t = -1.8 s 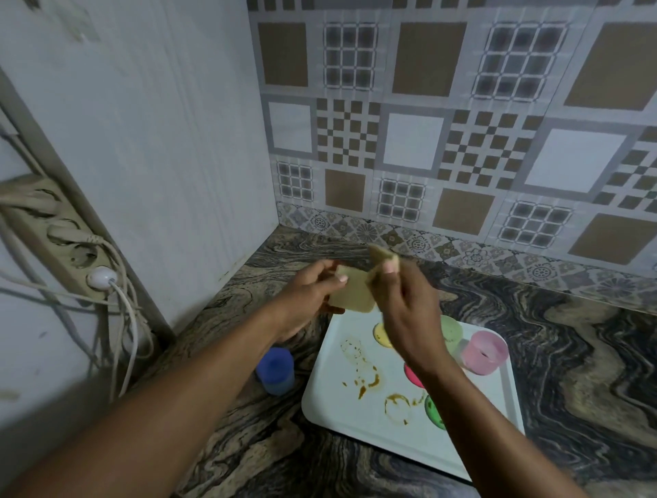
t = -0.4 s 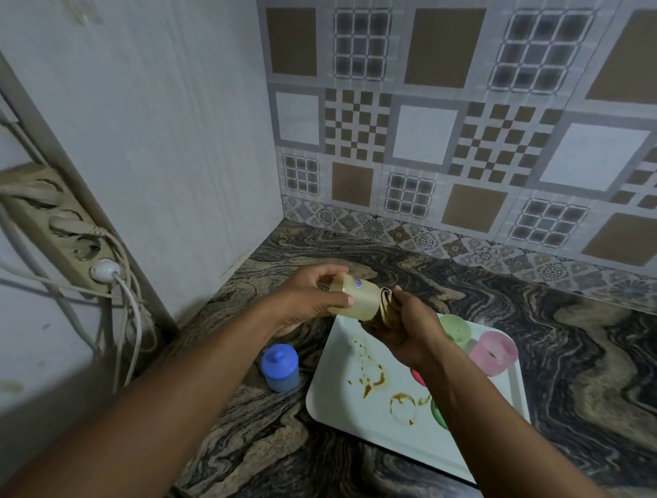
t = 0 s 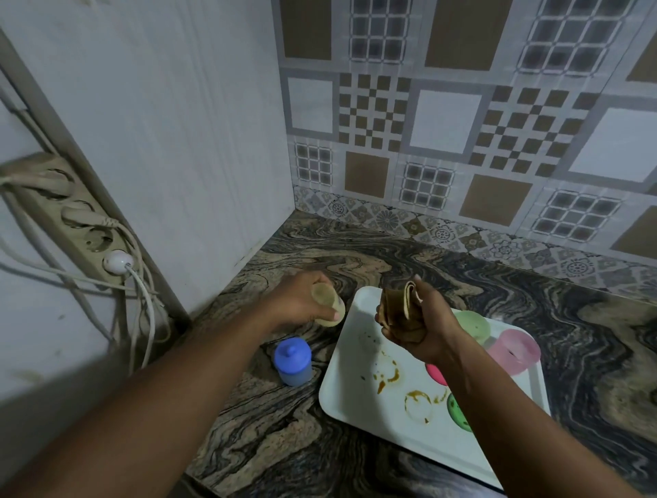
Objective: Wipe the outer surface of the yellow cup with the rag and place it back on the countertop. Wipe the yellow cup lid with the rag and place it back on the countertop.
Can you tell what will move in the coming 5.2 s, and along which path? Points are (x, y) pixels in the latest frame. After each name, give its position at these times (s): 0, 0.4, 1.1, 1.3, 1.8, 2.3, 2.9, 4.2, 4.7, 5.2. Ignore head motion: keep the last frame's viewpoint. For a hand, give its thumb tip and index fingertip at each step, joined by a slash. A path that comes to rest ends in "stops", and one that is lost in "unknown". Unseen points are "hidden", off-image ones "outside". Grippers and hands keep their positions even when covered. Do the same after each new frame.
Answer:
tan folded rag: (399, 309) (388, 323) (468, 308) (465, 314) (416, 297) (436, 315) (430, 324) (449, 298) (435, 285) (440, 278)
yellow cup: (327, 305) (321, 320) stops
yellow cup lid: hidden hidden (414, 327) (414, 326) (404, 303) (405, 304) (394, 287) (397, 274) (401, 283) (397, 270)
left hand: (340, 317)/(333, 288) (330, 342)/(326, 307) (409, 327)/(414, 309) (407, 319)/(414, 313) (384, 307)/(400, 300) (397, 304)/(399, 296) (392, 287)/(382, 288) (403, 269)/(385, 257) (399, 269)/(398, 273) (392, 260)/(392, 266)
right hand: (414, 276)/(380, 301) (391, 304)/(384, 314) (478, 304)/(462, 298) (471, 311)/(450, 301) (426, 303)/(405, 287) (453, 328)/(425, 304) (440, 332)/(420, 307) (441, 302)/(426, 291) (440, 312)/(429, 269) (441, 302)/(432, 261)

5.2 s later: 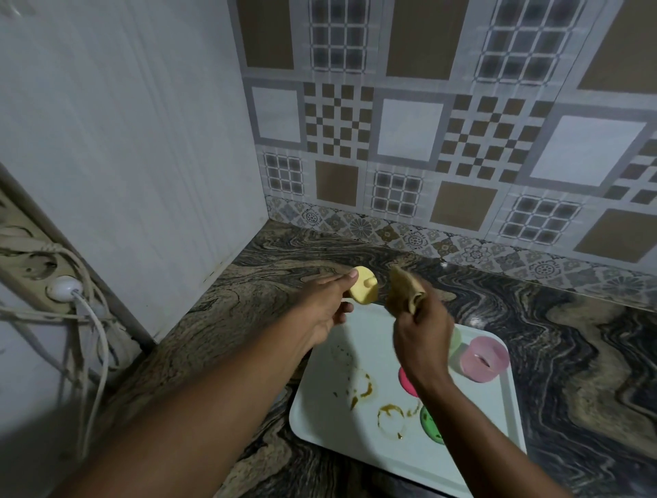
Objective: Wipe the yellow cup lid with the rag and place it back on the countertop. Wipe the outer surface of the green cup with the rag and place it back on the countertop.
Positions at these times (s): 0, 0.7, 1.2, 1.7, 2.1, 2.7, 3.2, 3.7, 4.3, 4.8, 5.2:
tan folded rag: (404, 291) (413, 303) (401, 298) (401, 302) (368, 298) (374, 283) (346, 323) (347, 329) (397, 322) (509, 324) (463, 313)
yellow cup lid: (362, 284) (359, 282) (365, 301) (365, 299) (338, 286) (323, 285) (285, 335) stops
pale green cup: (455, 340) (455, 340) (455, 340) (455, 340) (455, 340) (455, 340) (455, 340) (455, 340) (449, 341) (444, 343) (428, 324)
left hand: (358, 273)/(360, 279) (358, 288)/(358, 284) (368, 310)/(360, 272) (364, 286)/(358, 291) (332, 265)/(326, 286) (318, 265)/(308, 287) (296, 326)/(283, 329) (296, 334)/(284, 330) (324, 313)/(318, 296) (438, 346)/(443, 334) (426, 309)/(425, 318)
right hand: (406, 316)/(397, 274) (412, 303)/(405, 289) (383, 291)/(379, 294) (403, 292)/(393, 294) (377, 308)/(360, 295) (385, 307)/(366, 269) (349, 325)/(337, 318) (344, 327)/(339, 321) (415, 315)/(393, 318) (522, 340)/(511, 329) (457, 327)/(458, 301)

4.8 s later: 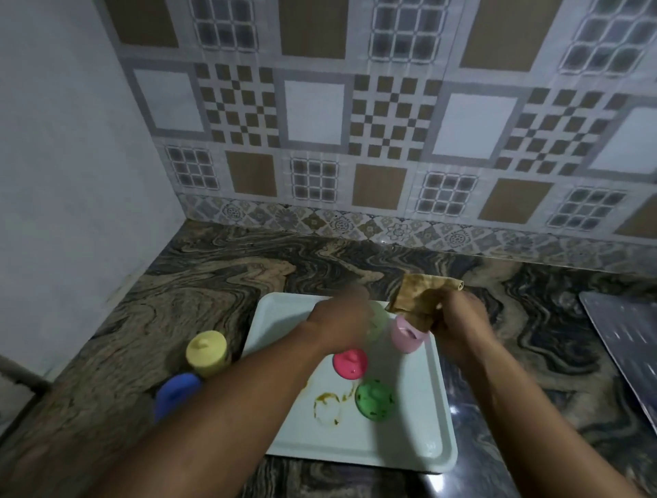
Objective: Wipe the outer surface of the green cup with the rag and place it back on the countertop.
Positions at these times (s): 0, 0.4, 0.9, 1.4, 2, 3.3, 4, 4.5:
tan folded rag: (422, 296) (379, 293) (340, 343) (348, 343) (352, 319) (347, 300) (334, 261) (317, 277)
pale green cup: (375, 321) (358, 304) (340, 311) (346, 314) (338, 299) (325, 287) (313, 278) (298, 294)
left hand: (364, 328)/(369, 314) (350, 293)/(349, 302) (329, 289)/(335, 292) (338, 301)/(343, 299) (343, 280)/(325, 282) (333, 304)/(329, 266) (309, 268)/(322, 267) (302, 283)/(306, 263)
right hand: (435, 309)/(424, 300) (374, 308)/(375, 281) (344, 292)/(314, 311) (354, 284)/(322, 303) (353, 268)/(337, 284) (355, 256)/(338, 278) (326, 272)/(328, 246) (330, 265)/(309, 274)

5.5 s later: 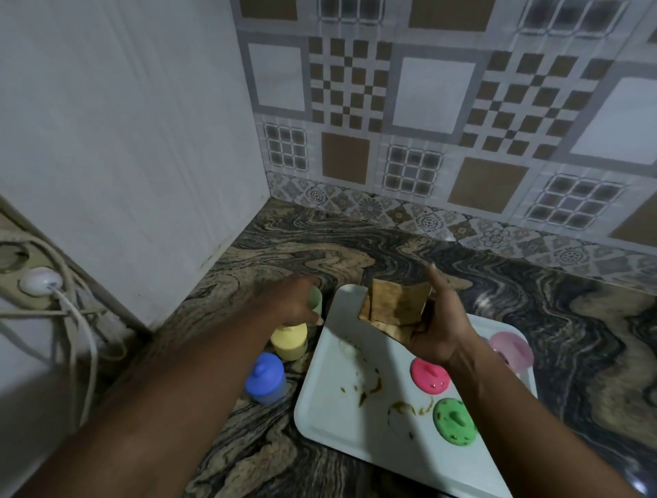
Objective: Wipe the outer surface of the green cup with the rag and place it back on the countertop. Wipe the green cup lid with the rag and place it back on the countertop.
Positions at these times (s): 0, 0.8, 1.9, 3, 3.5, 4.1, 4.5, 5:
tan folded rag: (396, 309) (533, 430) (427, 393) (464, 344) (416, 380) (431, 343) (468, 338) (460, 342)
green cup lid: (455, 421) (461, 426) (425, 361) (421, 341) (401, 317) (413, 317) (419, 296) (428, 306)
left hand: (323, 320)/(314, 275) (458, 419)/(462, 407) (425, 346)/(420, 338) (414, 318)/(413, 326) (390, 300)/(391, 309) (410, 306)/(415, 307) (408, 290)/(412, 284) (414, 297)/(420, 293)
right hand: (425, 264)/(380, 291) (534, 432)/(516, 418) (447, 431)/(424, 378) (465, 329)/(456, 334) (426, 392)/(411, 350) (439, 374)/(432, 315) (478, 365)/(476, 309) (466, 339)/(454, 316)

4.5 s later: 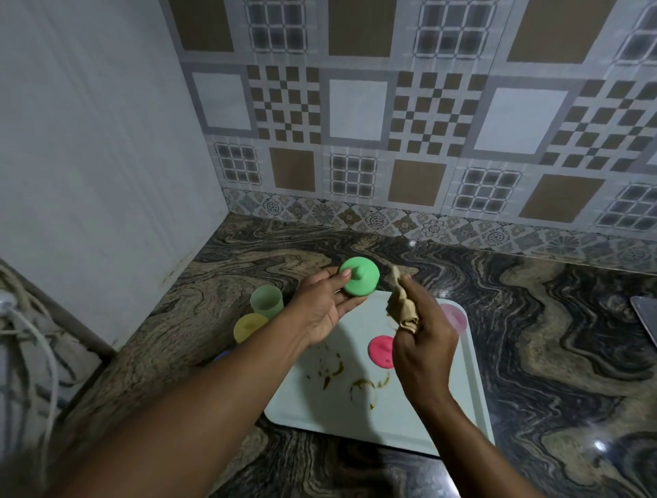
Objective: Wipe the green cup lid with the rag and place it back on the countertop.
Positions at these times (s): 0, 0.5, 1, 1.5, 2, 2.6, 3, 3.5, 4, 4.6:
tan folded rag: (401, 305) (397, 311) (401, 305) (375, 304) (347, 309) (349, 323) (322, 316) (334, 298) (329, 304) (327, 309)
green cup lid: (359, 276) (365, 282) (371, 313) (352, 287) (339, 281) (316, 262) (302, 263) (273, 280) (268, 294) (269, 295)
left hand: (351, 273)/(356, 269) (356, 278)/(361, 274) (371, 308)/(379, 291) (350, 277)/(345, 281) (335, 275)/(325, 281) (312, 254)/(298, 267) (302, 260)/(289, 268) (274, 277)/(263, 277) (269, 288)/(260, 287) (271, 293)/(260, 290)
right hand: (411, 326)/(405, 280) (402, 307)/(390, 290) (375, 288)/(372, 303) (387, 327)/(369, 286) (365, 336)/(339, 307) (360, 329)/(336, 307) (337, 319)/(315, 312) (342, 287)/(327, 283) (329, 288)/(321, 288) (338, 296)/(320, 298)

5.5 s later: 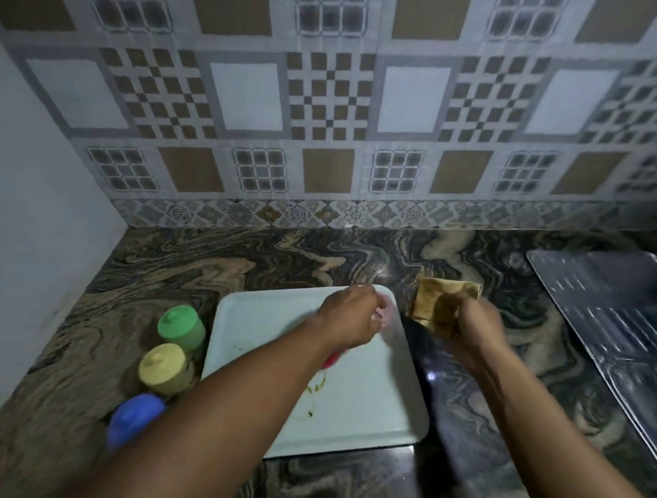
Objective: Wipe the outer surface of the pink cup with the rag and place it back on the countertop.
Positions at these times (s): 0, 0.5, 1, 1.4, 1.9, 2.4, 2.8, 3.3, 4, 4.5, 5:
tan folded rag: (441, 303) (377, 295) (373, 290) (352, 331) (348, 283) (340, 271) (333, 270) (333, 264) (338, 256) (345, 278) (315, 259)
pink cup: (382, 311) (366, 311) (356, 302) (351, 300) (338, 299) (337, 293) (329, 296) (322, 280) (318, 277) (315, 279) (293, 273)
left hand: (382, 318)/(386, 307) (368, 290)/(376, 296) (354, 274)/(354, 280) (336, 287)/(336, 289) (338, 272)/(329, 292) (338, 267)/(329, 269) (339, 288)/(331, 271) (331, 285)/(321, 259) (326, 281)/(316, 259) (315, 288)/(312, 256) (282, 262)/(292, 265)
right hand: (447, 303)/(441, 295) (384, 296)/(387, 274) (366, 271)/(340, 278) (359, 273)/(327, 292) (351, 262)/(332, 280) (341, 256)/(327, 273) (337, 260)/(316, 279) (340, 251)/(320, 268) (339, 246)/(322, 260) (343, 265)/(324, 269) (314, 259)/(302, 252)

